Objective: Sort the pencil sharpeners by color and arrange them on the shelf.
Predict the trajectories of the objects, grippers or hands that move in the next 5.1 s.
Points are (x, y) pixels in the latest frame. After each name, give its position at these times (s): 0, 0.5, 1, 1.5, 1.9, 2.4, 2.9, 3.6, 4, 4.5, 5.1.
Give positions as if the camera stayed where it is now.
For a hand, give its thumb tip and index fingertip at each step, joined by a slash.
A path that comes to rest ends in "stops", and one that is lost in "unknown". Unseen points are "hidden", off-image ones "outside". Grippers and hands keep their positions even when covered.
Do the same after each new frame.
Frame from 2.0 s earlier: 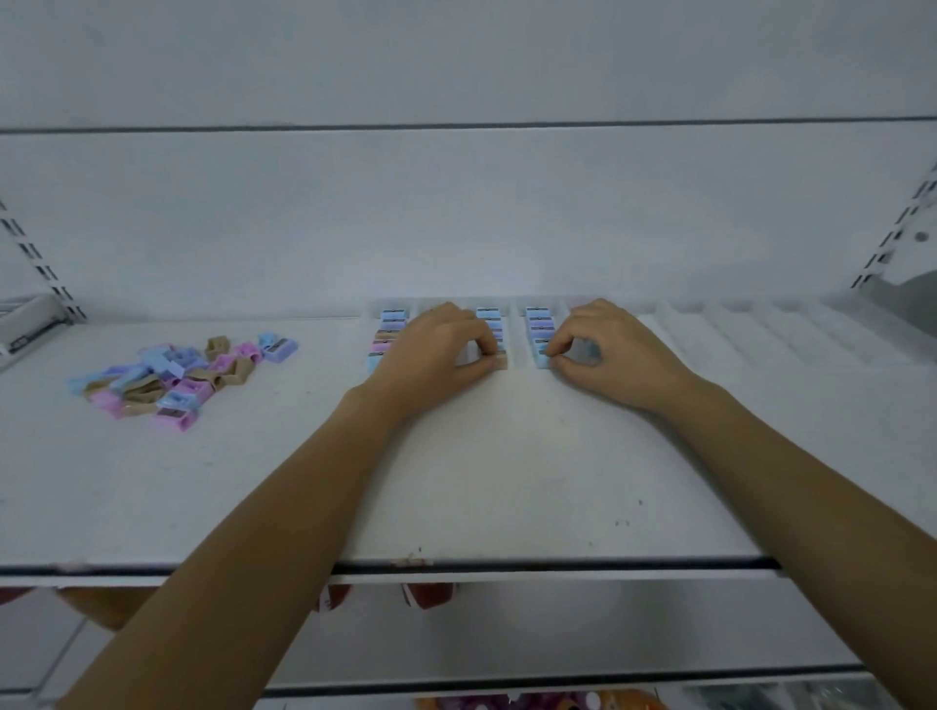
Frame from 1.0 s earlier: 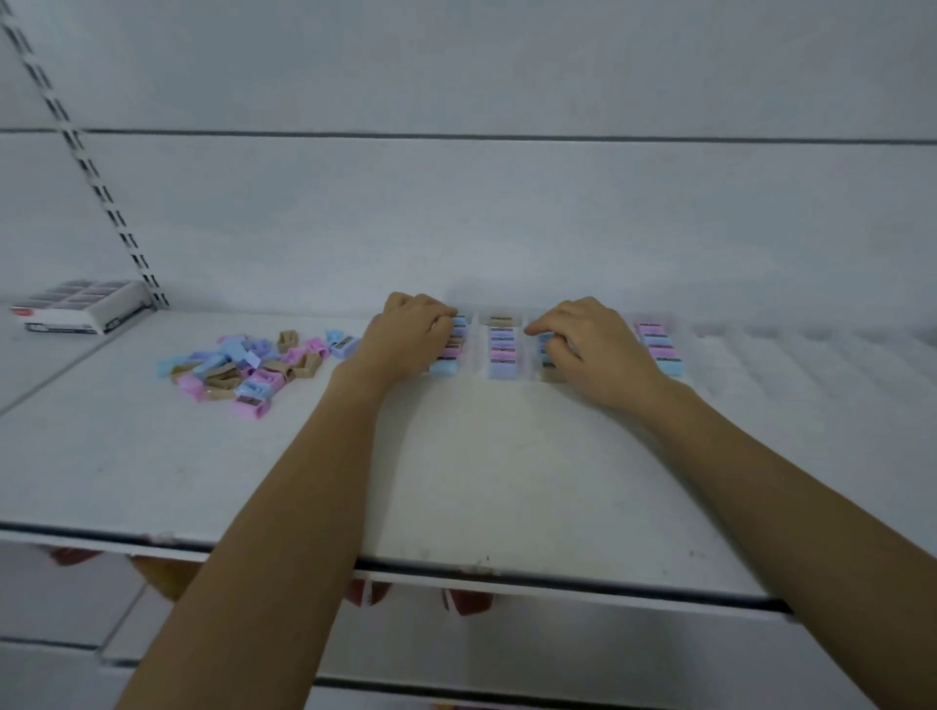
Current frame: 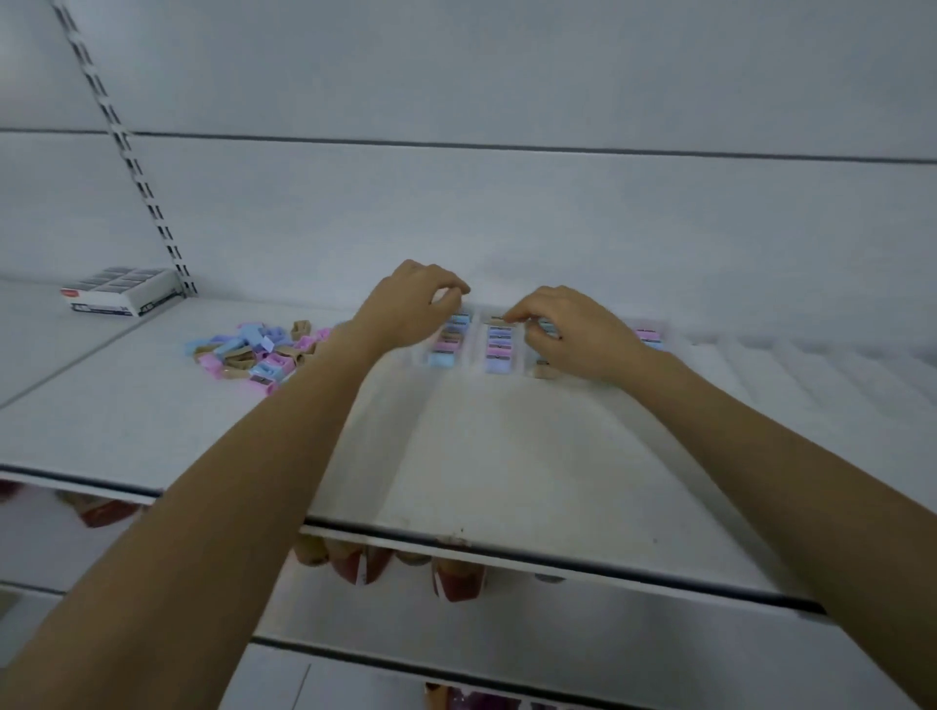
light blue pencil sharpener: hidden hidden hidden hidden hidden (245, 318) (210, 292) (225, 303) (228, 306) (223, 297) (248, 262)
lavender pencil sharpener: hidden hidden hidden hidden hidden hidden hidden hidden hidden (246, 322) (271, 301)
left hand: (457, 290)/(465, 293) (325, 270)/(339, 277) (204, 306)/(232, 304) (227, 339)/(246, 317) (251, 322)/(263, 311) (243, 326)/(263, 311) (209, 297)/(216, 286) (220, 304)/(242, 294) (223, 309)/(243, 298) (217, 298)/(238, 289) (251, 265)/(270, 239)
right hand: (528, 322)/(507, 318) (389, 309)/(368, 311) (249, 334)/(241, 323) (244, 332)/(250, 325) (261, 331)/(260, 312) (249, 323)/(253, 312) (239, 318)/(252, 322) (261, 319)/(256, 303) (249, 318)/(248, 315) (232, 319)/(248, 322) (265, 308)/(262, 293)

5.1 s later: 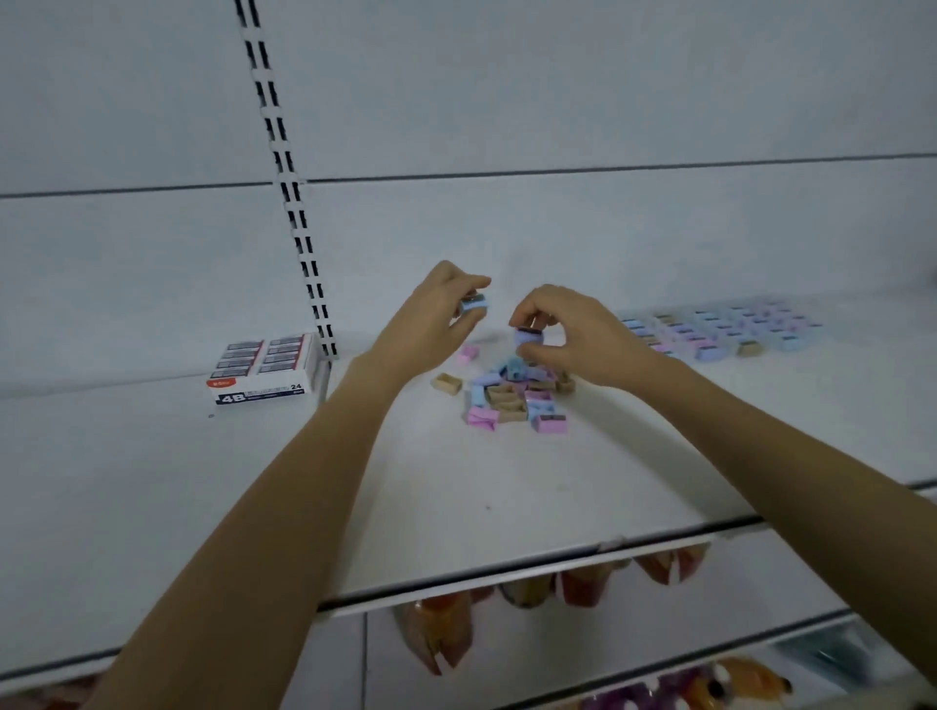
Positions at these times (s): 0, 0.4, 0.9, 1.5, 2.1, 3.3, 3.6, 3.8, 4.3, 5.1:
light blue pencil sharpener: (473, 303) (699, 269) (798, 295) (787, 308) (785, 308) (819, 309) stops
lavender pencil sharpener: (529, 337) (755, 339) (862, 323) (837, 337) (824, 341) stops
left hand: (479, 306)/(483, 276) (714, 270)/(715, 253) (813, 302)/(803, 285) (795, 306)/(789, 290) (797, 307)/(787, 288) (815, 301)/(803, 300) (810, 297)/(800, 304) (816, 292)/(806, 295) (827, 337)/(816, 335) (804, 277)/(788, 279)
right hand: (521, 345)/(516, 331) (742, 345)/(732, 335) (862, 329)/(846, 315) (850, 329)/(830, 334) (848, 327)/(820, 324) (869, 307)/(849, 314) (873, 304)/(841, 307) (873, 305)/(840, 306) (874, 306)/(848, 313) (860, 311)/(830, 316)

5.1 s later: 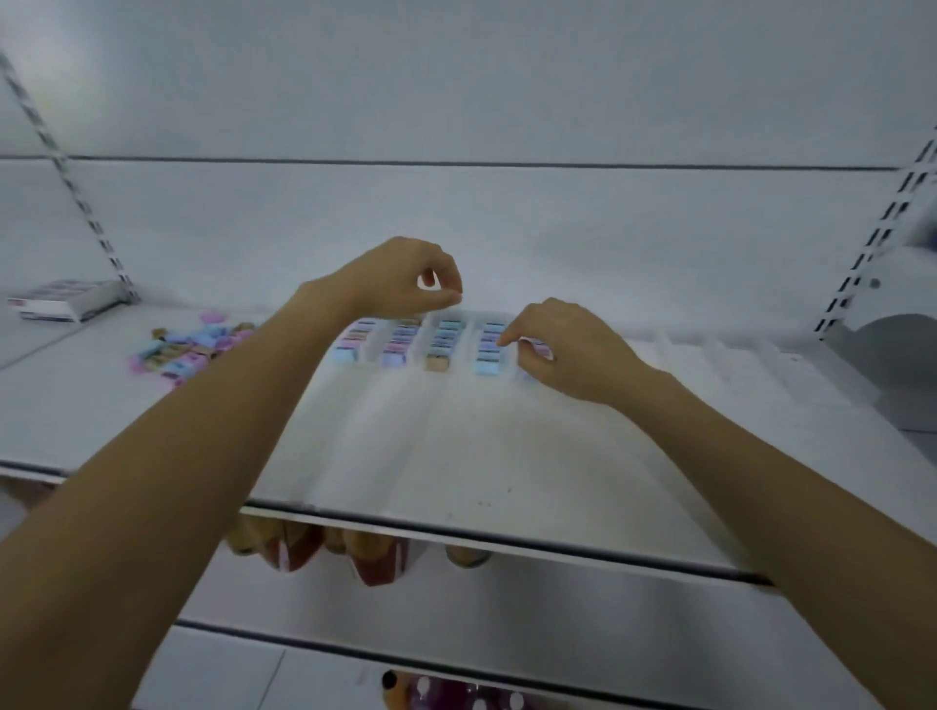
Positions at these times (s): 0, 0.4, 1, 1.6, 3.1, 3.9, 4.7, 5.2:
brown pencil sharpener: (161, 334) (161, 334) (161, 334) (185, 308) (326, 314) (558, 290) (638, 320) (642, 344)
pink pencil sharpener: (214, 316) (214, 316) (214, 316) (206, 306) (390, 387) (629, 353) (697, 305) (692, 345)
left hand: (458, 291)/(459, 292) (227, 267)/(237, 271) (112, 323)/(137, 318) (184, 313)/(183, 310) (333, 335)/(330, 311) (566, 298)/(579, 292) (642, 320)/(637, 313) (649, 335)/(634, 334)
right hand: (520, 339)/(500, 340) (283, 339)/(278, 341) (194, 304)/(187, 306) (215, 307)/(216, 302) (392, 393)/(396, 371) (634, 361)/(628, 346) (683, 309)/(675, 300) (686, 339)/(678, 335)

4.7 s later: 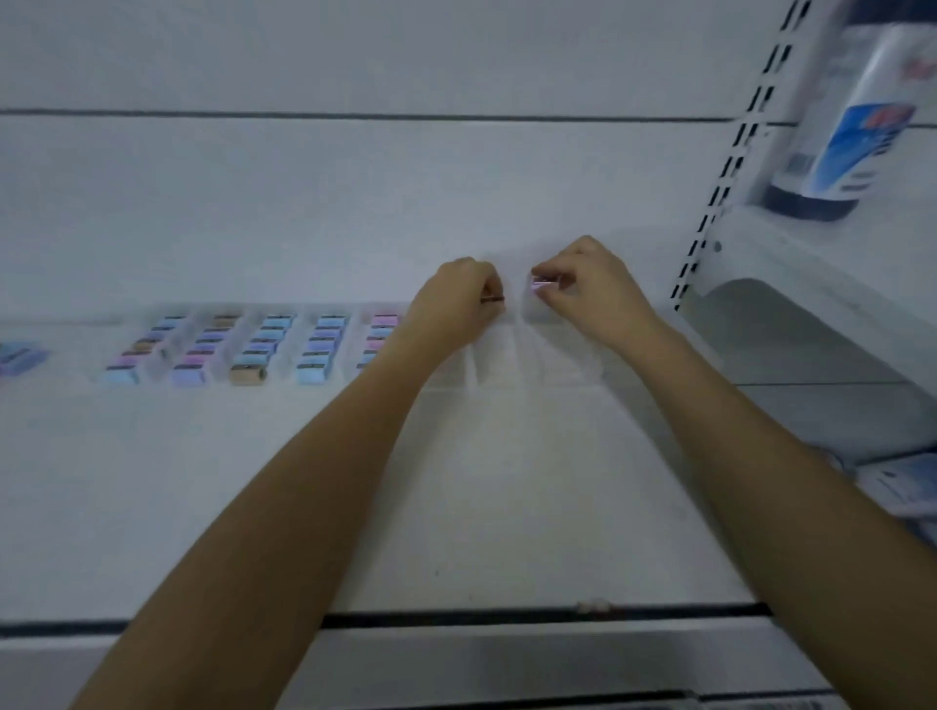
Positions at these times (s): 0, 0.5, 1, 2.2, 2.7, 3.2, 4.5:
brown pencil sharpener: (493, 300) (500, 327) (501, 327) (492, 325) stops
pink pencil sharpener: (543, 283) (544, 327) (542, 327) stops
left hand: (496, 301)/(493, 292) (506, 317)/(493, 316) (490, 316)/(491, 323) (80, 234)/(118, 234) outside outside outside
right hand: (537, 285)/(530, 275) (545, 317)/(539, 314) (548, 319)/(539, 317) (158, 333)/(149, 321) outside outside outside

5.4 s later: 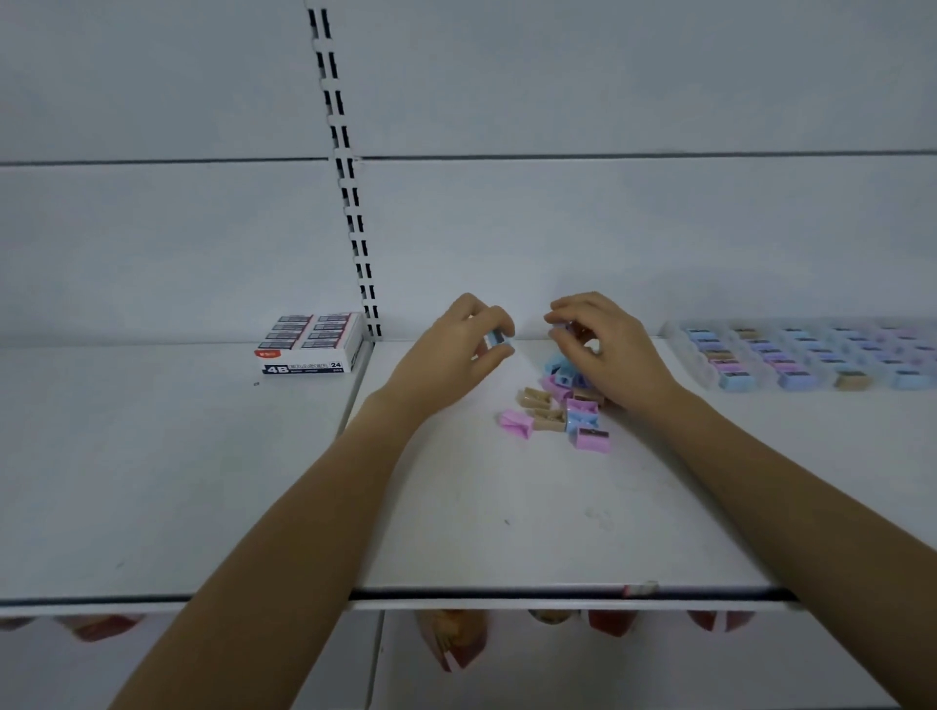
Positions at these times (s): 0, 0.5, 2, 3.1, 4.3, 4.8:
light blue pencil sharpener: (495, 338) (502, 316) outside outside stops
lavender pencil sharpener: (564, 325) (570, 315) outside outside outside hidden
left hand: (509, 344)/(511, 325) (511, 318)/(504, 301) outside outside outside (804, 285)/(794, 280)
right hand: (558, 327)/(546, 317) (562, 322)/(556, 302) outside outside outside (829, 364)/(791, 364)

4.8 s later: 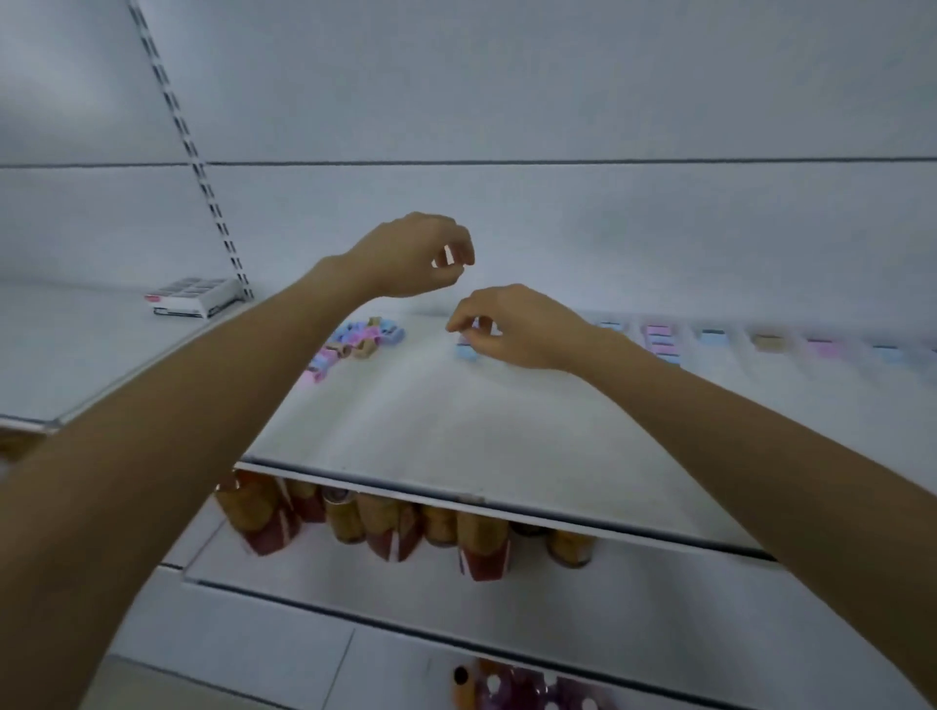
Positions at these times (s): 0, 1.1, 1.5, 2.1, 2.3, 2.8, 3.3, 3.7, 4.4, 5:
pink pencil sharpener: hidden (285, 325) (304, 331) (305, 319) (306, 318) (297, 300) (300, 304) (360, 279) (677, 316) (723, 306)
light blue pencil sharpener: hidden (333, 331) (333, 331) (337, 321) (337, 301) (327, 298) (338, 300) (438, 292) (798, 387) (824, 328)
left hand: (458, 266)/(468, 263) (293, 332)/(280, 315) (303, 337)/(304, 326) (297, 321)/(311, 305) (298, 318)/(313, 304) (292, 305)/(305, 287) (311, 317)/(312, 298) (382, 293)/(365, 277) (709, 340)/(676, 312) (742, 315)/(724, 300)
right hand: (465, 330)/(450, 330) (319, 316)/(315, 314) (326, 307)/(314, 303) (334, 328)/(329, 314) (337, 311)/(324, 284) (333, 307)/(317, 293) (341, 306)/(330, 294) (440, 303)/(427, 288) (787, 394)/(774, 370) (818, 336)/(809, 316)

